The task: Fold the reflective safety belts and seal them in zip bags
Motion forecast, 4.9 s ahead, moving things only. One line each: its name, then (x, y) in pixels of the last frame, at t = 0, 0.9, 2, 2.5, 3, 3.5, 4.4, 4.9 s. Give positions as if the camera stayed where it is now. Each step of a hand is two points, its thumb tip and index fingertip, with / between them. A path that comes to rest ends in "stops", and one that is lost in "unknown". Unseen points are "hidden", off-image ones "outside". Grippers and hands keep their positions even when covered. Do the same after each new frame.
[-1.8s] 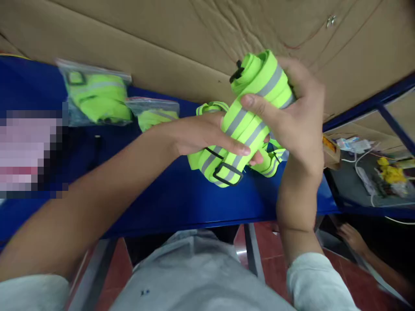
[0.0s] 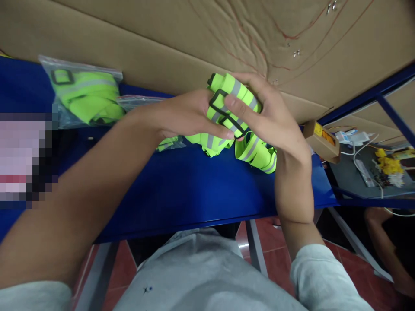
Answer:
neon yellow reflective safety belt: (232, 105) (241, 95) (233, 90) (238, 86) (241, 89) (215, 111) (208, 139) (209, 142)
clear plastic zip bag: hidden hidden hidden hidden hidden hidden (217, 104) (234, 118)
right hand: (223, 104)/(221, 87) (245, 64)/(250, 77) (227, 76)/(234, 83) (241, 72)/(240, 71) (244, 82)/(247, 53) (294, 90)/(269, 99) (235, 139)/(229, 134) (235, 144)/(226, 128)

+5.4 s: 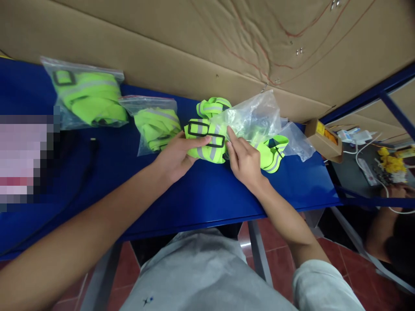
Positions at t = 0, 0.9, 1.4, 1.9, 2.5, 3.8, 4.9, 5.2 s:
neon yellow reflective safety belt: (207, 140) (196, 129) (208, 133) (205, 131) (210, 136) (203, 134) (209, 139) (219, 138)
clear plastic zip bag: (254, 118) (233, 112) (238, 121) (230, 119) (225, 124) (230, 119) (222, 113) (225, 92)
left hand: (218, 139)/(211, 130) (200, 122)/(194, 108) (218, 130)/(207, 124) (216, 131)/(199, 121) (219, 134)/(200, 132) (208, 121)/(208, 123) (215, 134)/(198, 137) (219, 139)/(203, 137)
right hand: (229, 145)/(224, 127) (217, 159)/(220, 142) (225, 152)/(233, 154) (222, 147)/(230, 152) (235, 142)/(237, 148) (221, 148)/(227, 142) (231, 138)/(242, 140) (218, 150)/(218, 141)

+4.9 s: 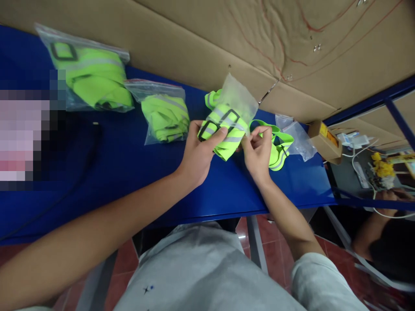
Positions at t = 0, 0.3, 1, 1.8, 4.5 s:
neon yellow reflective safety belt: (222, 131) (232, 131) (229, 138) (234, 134) (257, 131)
clear plastic zip bag: (235, 105) (243, 83) (230, 87) (210, 98) (249, 129)
left hand: (230, 126)/(210, 129) (232, 132)/(216, 129) (247, 142)/(244, 131) (234, 128)/(241, 124) (249, 155)/(251, 100)
right hand: (242, 133)/(252, 135) (230, 143)/(228, 134) (235, 143)/(245, 136) (237, 141)/(247, 127) (289, 125)/(268, 120)

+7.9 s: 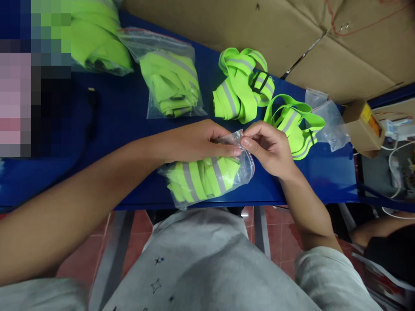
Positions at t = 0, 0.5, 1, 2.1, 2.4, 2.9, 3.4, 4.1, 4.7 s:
neon yellow reflective safety belt: (202, 175) (199, 177) (200, 179) (202, 163) (195, 158) (193, 161) (202, 156) (205, 157) (209, 160)
clear plastic zip bag: (207, 174) (206, 176) (206, 177) (205, 157) (199, 152) (198, 156) (204, 150) (208, 151) (211, 154)
right hand: (241, 143)/(242, 144) (239, 150)/(240, 142) (241, 142)/(237, 146) (249, 141)/(243, 142) (245, 169)/(241, 151) (247, 174)/(245, 160) (247, 146)/(253, 135) (242, 145)/(248, 143) (244, 140)/(249, 144)

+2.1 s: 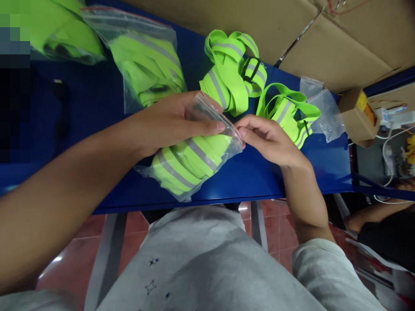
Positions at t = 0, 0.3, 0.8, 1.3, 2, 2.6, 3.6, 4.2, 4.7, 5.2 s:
neon yellow reflective safety belt: (190, 159) (182, 154) (179, 158) (189, 152) (192, 153) (197, 156) (199, 160) (201, 164) (203, 164) (204, 167)
clear plastic zip bag: (193, 153) (186, 148) (185, 151) (191, 145) (194, 146) (199, 149) (201, 155) (203, 158) (204, 159) (206, 163)
left hand: (228, 127)/(222, 114) (218, 113)/(215, 104) (220, 124)/(221, 107) (221, 110)/(222, 118) (214, 91)/(224, 111) (222, 90)/(229, 113) (229, 100)/(227, 122) (225, 114)/(220, 121) (221, 109)/(216, 125) (222, 113)/(221, 129)
right hand: (239, 133)/(234, 136) (236, 164)/(232, 145) (239, 169)/(236, 154) (238, 140)/(244, 127) (231, 138)/(239, 136) (234, 132)/(241, 137) (227, 129)/(231, 131) (228, 130)/(231, 131) (227, 127)/(228, 129) (225, 129)/(233, 134)

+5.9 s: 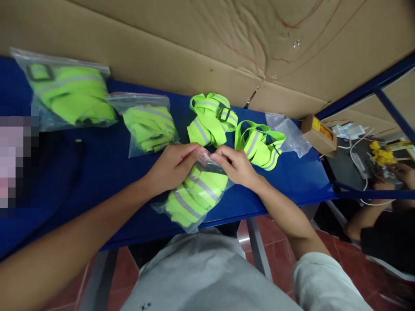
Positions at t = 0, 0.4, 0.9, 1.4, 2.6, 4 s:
neon yellow reflective safety belt: (196, 195) (210, 174) (111, 92) (103, 97) stops
clear plastic zip bag: (196, 192) (211, 170) (111, 90) (103, 97) stops
left hand: (206, 148)/(204, 159) (216, 165)/(211, 143) (90, 64)/(72, 65) (172, 127)/(175, 124) (190, 151)/(191, 152) (191, 154)/(192, 155)
right hand: (210, 157)/(217, 163) (235, 142)/(233, 147) (225, 152)/(212, 148) (227, 107)/(228, 103) stops

